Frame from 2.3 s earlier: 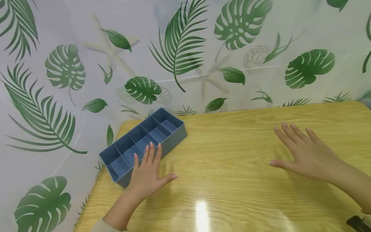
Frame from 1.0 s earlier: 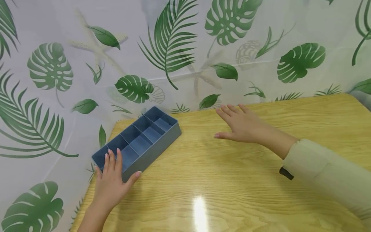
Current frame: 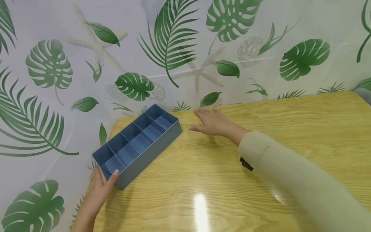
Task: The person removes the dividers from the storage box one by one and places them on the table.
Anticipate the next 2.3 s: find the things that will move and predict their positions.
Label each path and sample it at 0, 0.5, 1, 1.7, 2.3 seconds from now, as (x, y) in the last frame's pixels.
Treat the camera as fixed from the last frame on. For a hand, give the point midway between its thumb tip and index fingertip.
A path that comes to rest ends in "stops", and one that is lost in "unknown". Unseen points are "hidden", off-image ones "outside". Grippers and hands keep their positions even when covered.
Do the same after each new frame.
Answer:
blue storage box: (138, 146) (138, 146) (138, 146) (141, 147) (147, 148)
left hand: (119, 163) (117, 167) (123, 168) (125, 174) (127, 175)
right hand: (197, 118) (190, 114) (184, 118) (188, 123) (193, 125)

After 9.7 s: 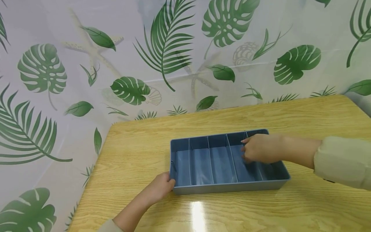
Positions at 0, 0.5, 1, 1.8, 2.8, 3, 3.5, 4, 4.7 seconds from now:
blue plastic divider: (254, 158) (254, 157) (254, 157) (254, 156) (255, 154) (256, 153) (256, 149) (260, 136) (264, 125)
right hand: (254, 157) (256, 160) (255, 159) (256, 156) (258, 153) (259, 152) (260, 149) (263, 140) (269, 126)

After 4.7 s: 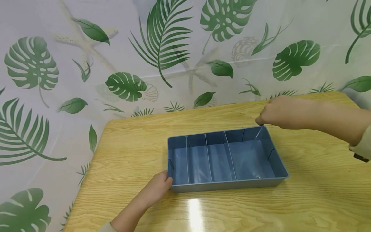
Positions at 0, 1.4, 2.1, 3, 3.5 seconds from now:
blue plastic divider: (263, 122) (280, 103) stops
right hand: (268, 124) (288, 103) (290, 102) (286, 106) (285, 109)

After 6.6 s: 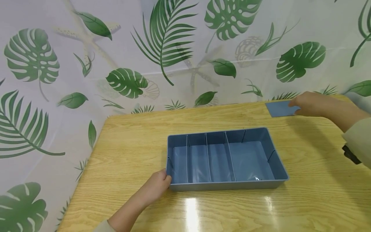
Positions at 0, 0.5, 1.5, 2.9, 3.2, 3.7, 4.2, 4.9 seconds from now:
right hand: (288, 112) (277, 117) (252, 125) (233, 148) (232, 155) (234, 158) stops

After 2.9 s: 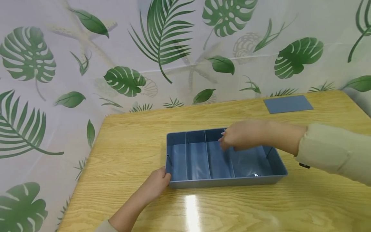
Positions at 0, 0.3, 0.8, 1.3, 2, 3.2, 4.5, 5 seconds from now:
blue plastic divider: (229, 155) (229, 155) (229, 154) (229, 154) (229, 154) (229, 153) (230, 149) (231, 147)
right hand: (232, 145) (231, 152) (233, 155) (235, 156) (235, 157) (235, 155) (235, 152) (237, 149)

